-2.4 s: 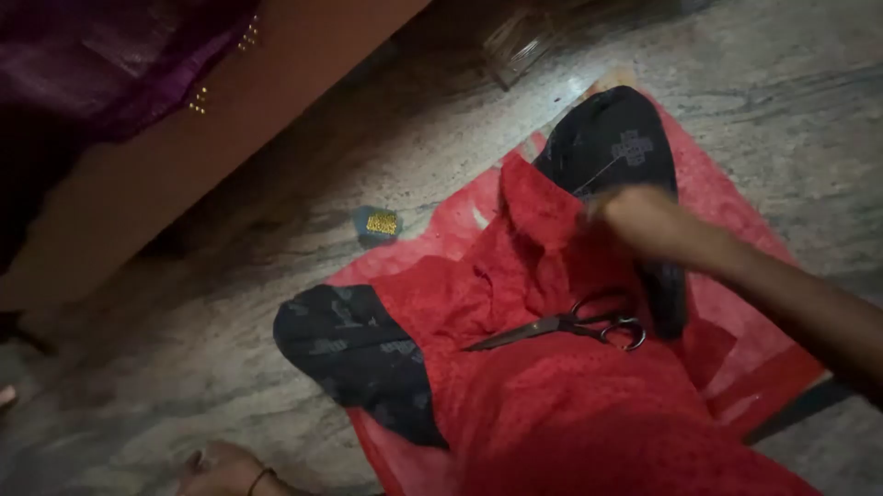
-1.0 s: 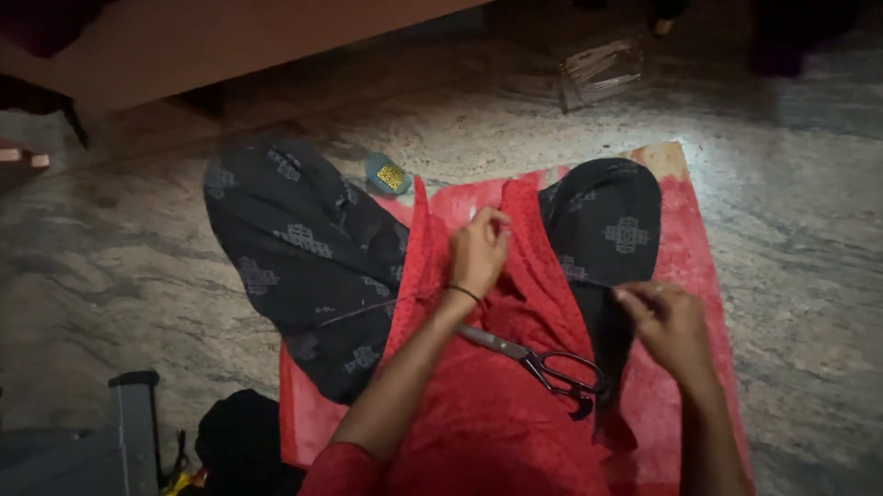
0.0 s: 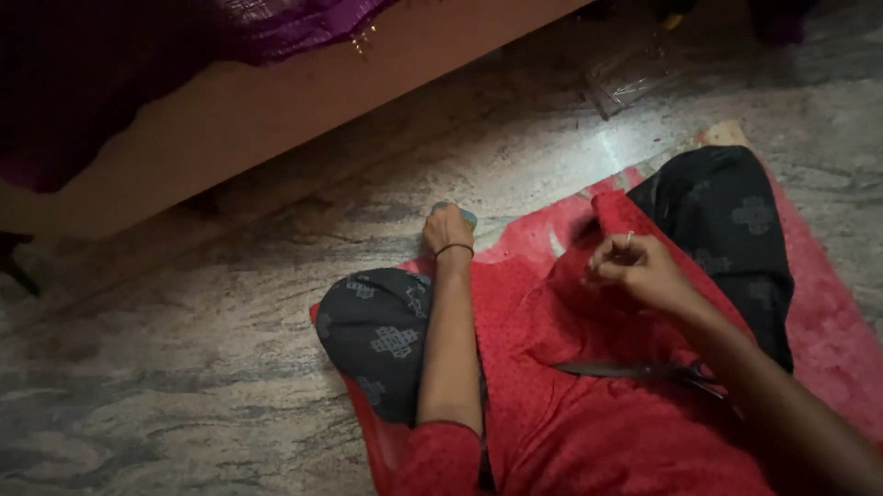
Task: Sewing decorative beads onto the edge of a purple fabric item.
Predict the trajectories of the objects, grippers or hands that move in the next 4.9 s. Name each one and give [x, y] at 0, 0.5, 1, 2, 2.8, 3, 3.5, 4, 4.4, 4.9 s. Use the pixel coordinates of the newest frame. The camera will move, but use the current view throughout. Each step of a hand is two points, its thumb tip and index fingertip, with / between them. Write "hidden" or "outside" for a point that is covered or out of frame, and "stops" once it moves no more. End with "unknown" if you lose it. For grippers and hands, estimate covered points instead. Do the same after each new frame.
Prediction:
sewing needle with purple thread: [588, 280] [577, 292] [548, 268] [501, 197] [480, 202] [481, 201] [484, 199] [486, 199] [484, 201] [478, 202]
left hand: [455, 223]/[456, 220] [468, 209]/[453, 197] [458, 207]/[453, 196] [473, 185]/[482, 161] [458, 186]/[469, 165] stops
right hand: [598, 269]/[596, 267] [583, 285]/[585, 285] [558, 260]/[555, 263] [514, 206]/[512, 194] [494, 214]/[492, 203] [495, 210]/[493, 203] [496, 208]/[494, 202] [499, 210]/[495, 204] [496, 210]/[492, 205] [489, 212]/[489, 204]

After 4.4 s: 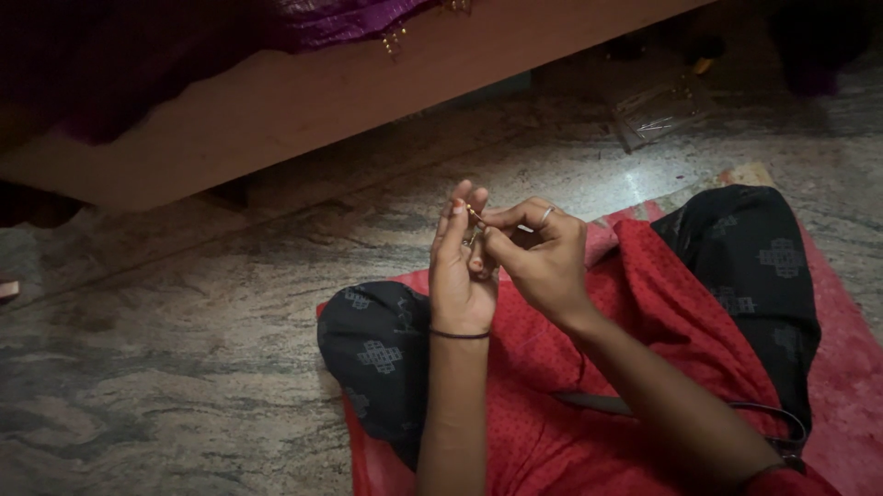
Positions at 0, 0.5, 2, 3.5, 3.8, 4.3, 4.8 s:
sewing needle with purple thread: [479, 219] [473, 220] [439, 185] [394, 115] stops
purple saree with metallic stripes: [248, 25] [248, 25] [248, 25] outside outside outside outside
left hand: [453, 209]/[464, 186] [454, 211]/[457, 186] [436, 193]/[409, 151] [374, 106]/[383, 114] stops
right hand: [492, 228]/[488, 222] [485, 229]/[485, 222] [454, 187]/[447, 182] [402, 114]/[399, 107] [401, 116]/[398, 108] [400, 115]/[403, 107] [396, 118]/[393, 106]

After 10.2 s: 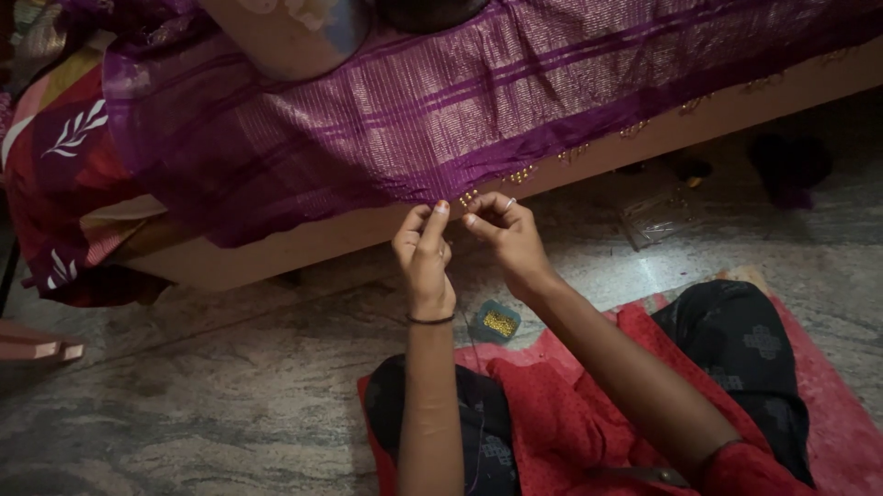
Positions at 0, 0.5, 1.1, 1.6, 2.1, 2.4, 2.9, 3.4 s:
sewing needle with purple thread: [459, 215] [458, 214] [450, 215] [451, 215] [445, 210] [448, 210] [447, 186] [563, 226]
left hand: [440, 205]/[445, 214] [437, 206]/[439, 214] [433, 206]/[433, 214] [432, 206]/[433, 215] [431, 201]/[432, 211] [436, 204]/[437, 212] [438, 196]/[442, 197] [460, 218]/[467, 215]
right hand: [466, 218]/[468, 214] [463, 219]/[466, 214] [455, 221]/[458, 217] [456, 220]/[459, 216] [451, 212]/[449, 212] [454, 210]/[450, 208] [459, 174]/[461, 169] [569, 217]/[570, 220]

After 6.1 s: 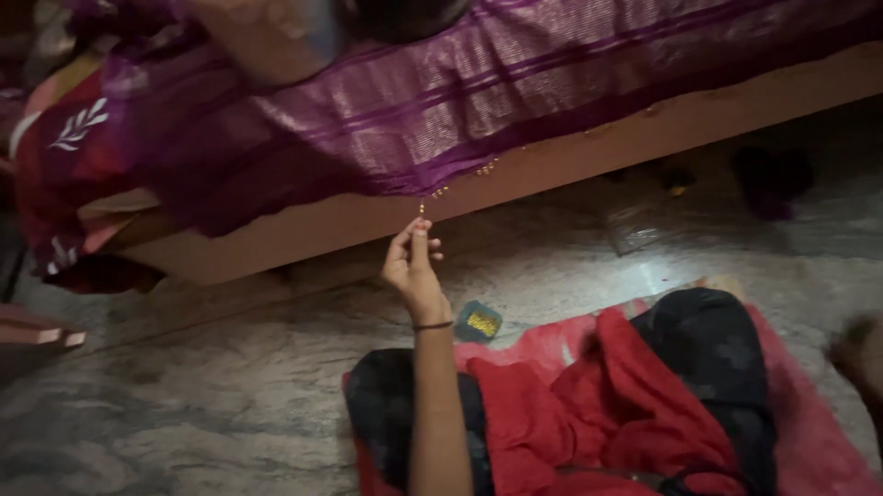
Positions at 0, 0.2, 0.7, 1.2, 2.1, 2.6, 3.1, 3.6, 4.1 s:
sewing needle with purple thread: hidden [667, 227] [442, 250] [436, 256] [438, 259] [432, 271] [430, 278] [436, 278] [436, 272]
small bunch of gold beads: [421, 209] [431, 233] [430, 266] [425, 271] [429, 274] [423, 285] [420, 295] [427, 291] hidden
left hand: [419, 229]/[420, 219] [429, 245]/[427, 238] [431, 275]/[425, 272] [431, 278]/[425, 273] [431, 280]/[428, 275] [425, 290]/[421, 283] [424, 300]/[420, 292] [428, 297]/[427, 285] [442, 283]/[441, 274]
right hand: [833, 317]/[841, 310] [680, 234]/[668, 210] [457, 248]/[450, 245] [448, 245]/[445, 238] [453, 251]/[441, 248] [453, 263]/[436, 260] [444, 271]/[434, 266] [449, 277]/[441, 268] [451, 286]/[444, 272]

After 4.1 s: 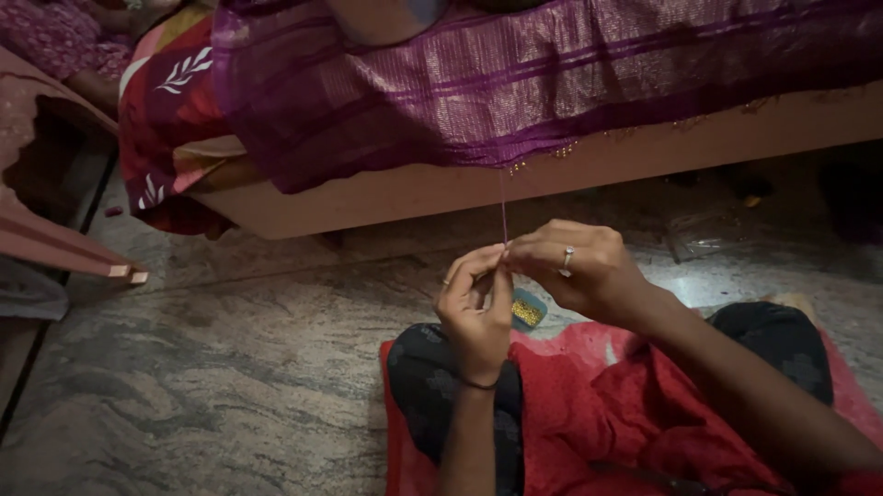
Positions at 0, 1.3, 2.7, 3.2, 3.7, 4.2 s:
sewing needle with purple thread: [505, 252] [674, 283] [513, 200] [507, 199] [512, 205] [505, 202]
small bunch of gold beads: hidden [513, 241] [507, 187] stops
left hand: [504, 266]/[504, 257] [471, 265]/[473, 259] [500, 210]/[498, 221] [485, 203]/[491, 202] [495, 199]/[498, 205] [493, 180]/[499, 199]
right hand: [518, 268]/[514, 252] [680, 292]/[675, 279] [520, 197]/[516, 186] [516, 198]/[520, 189] [524, 210]/[518, 199] [520, 223]/[506, 203]

